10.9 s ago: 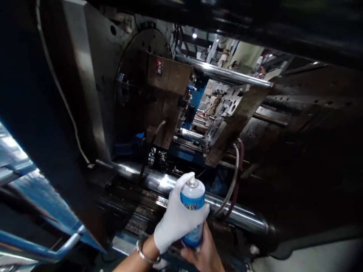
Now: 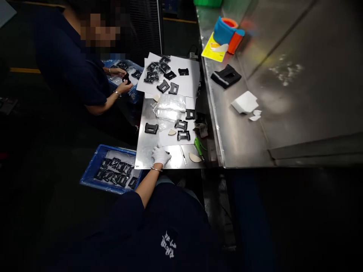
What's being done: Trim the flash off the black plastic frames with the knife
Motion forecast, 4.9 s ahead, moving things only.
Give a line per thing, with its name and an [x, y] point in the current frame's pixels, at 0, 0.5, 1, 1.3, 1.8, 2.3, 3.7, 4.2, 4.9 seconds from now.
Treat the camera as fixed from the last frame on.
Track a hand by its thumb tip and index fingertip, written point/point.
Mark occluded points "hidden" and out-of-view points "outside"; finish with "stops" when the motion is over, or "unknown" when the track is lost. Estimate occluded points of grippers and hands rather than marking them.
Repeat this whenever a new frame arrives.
black plastic frame: hidden [168, 157] [157, 147] [155, 144] [164, 143] [160, 142] [147, 147] [151, 152] [140, 146]
slim metal trimming knife: [183, 155] [180, 153] [180, 150] [178, 148] [170, 147] [173, 142] [161, 156] [172, 141] [162, 143]
left hand: [169, 154]/[163, 148] [165, 162]/[170, 152] [159, 151]/[156, 149] [155, 148]/[154, 149] [163, 150]/[163, 150] [161, 151]/[162, 151] [159, 153]/[150, 134] [159, 158]/[154, 140] [130, 135]/[151, 134]

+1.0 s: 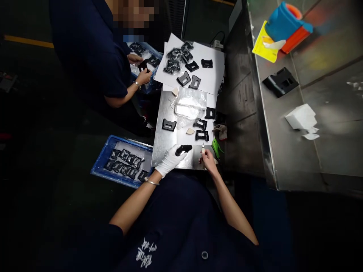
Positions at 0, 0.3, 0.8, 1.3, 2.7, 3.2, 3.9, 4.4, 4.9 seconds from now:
black plastic frame: [183, 150] [191, 151] [205, 153] [202, 151] [188, 156] [191, 162] [187, 158] [191, 160] [186, 158]
slim metal trimming knife: [203, 153] [214, 157] [215, 159] [216, 152] [202, 167] [209, 150] [214, 158] [219, 152] [215, 161]
left hand: [185, 154]/[182, 152] [192, 156]/[189, 156] [204, 161]/[203, 160] [204, 163]/[203, 162] [202, 164]/[191, 142] [200, 170]/[195, 148] [173, 142]/[193, 142] [176, 146]/[195, 149] unknown
right hand: [202, 153]/[200, 153] [214, 161]/[208, 156] [214, 161]/[214, 165] [213, 152]/[215, 157] [195, 166]/[198, 170] [201, 146]/[206, 153] [200, 160]/[197, 150] [209, 150]/[201, 158] [204, 160]/[200, 161]

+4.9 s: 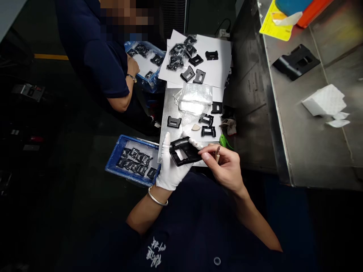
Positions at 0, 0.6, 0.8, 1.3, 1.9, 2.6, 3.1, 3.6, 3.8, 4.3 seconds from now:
black plastic frame: [185, 151] [202, 148] [203, 154] [203, 156] [202, 156] [200, 154] [200, 153] [199, 154] [198, 152] [201, 156]
slim metal trimming knife: [217, 153] [228, 150] [227, 155] [230, 158] [238, 158] [235, 157] stops
right hand: [204, 153]/[200, 154] [210, 154]/[211, 149] [210, 159]/[209, 150] [224, 159]/[220, 150] [218, 156]/[215, 153] [215, 157]/[214, 154] [215, 158]/[211, 155] [215, 161]/[211, 154] [220, 159]/[215, 148] [223, 159]/[218, 150]

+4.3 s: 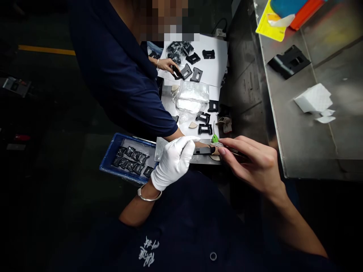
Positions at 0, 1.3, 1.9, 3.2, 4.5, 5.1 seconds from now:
black plastic frame: [201, 150] [201, 158] [201, 157] stops
slim metal trimming knife: [231, 150] [223, 156] [225, 151] [218, 150] [224, 157] [228, 157]
left hand: [194, 145]/[201, 141] [209, 160]/[207, 148] [209, 159]/[206, 147] [210, 159]/[208, 145] [211, 162]/[205, 149] [207, 159]/[205, 151]
right hand: [222, 152]/[218, 143] [205, 156]/[210, 161] [206, 155]/[213, 160] [204, 154]/[213, 159] [218, 160]/[219, 154] [216, 157]/[219, 153]

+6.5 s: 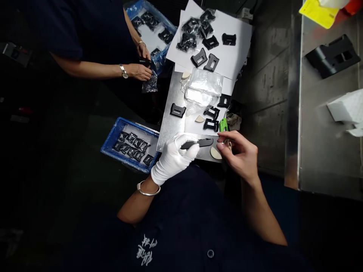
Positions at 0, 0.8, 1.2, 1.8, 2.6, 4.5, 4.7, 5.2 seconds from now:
black plastic frame: [197, 144] [173, 149] [170, 149] [173, 153] [176, 156] [189, 140] [186, 154] [183, 148]
slim metal trimming knife: [226, 143] [200, 138] stops
green air blow gun: [223, 125] [222, 125] [226, 127] [208, 168] [227, 134] [226, 139] stops
beige half-round sponge: [216, 153] [216, 153] [216, 153] [216, 153] [216, 153] [206, 137] [197, 145] [203, 159]
left hand: [197, 146]/[197, 145] [179, 151]/[172, 150] [178, 152]/[170, 150] [162, 166]/[160, 164] [179, 157]/[176, 156] [178, 144]/[189, 145] [196, 167]/[179, 137] [196, 158]/[176, 129]
right hand: [217, 143]/[217, 135] [214, 124]/[218, 126] [221, 131]/[223, 131] [205, 171]/[210, 172] [224, 139]/[230, 136] [193, 139]/[197, 134] [187, 150]/[189, 144] [196, 163]/[198, 153]

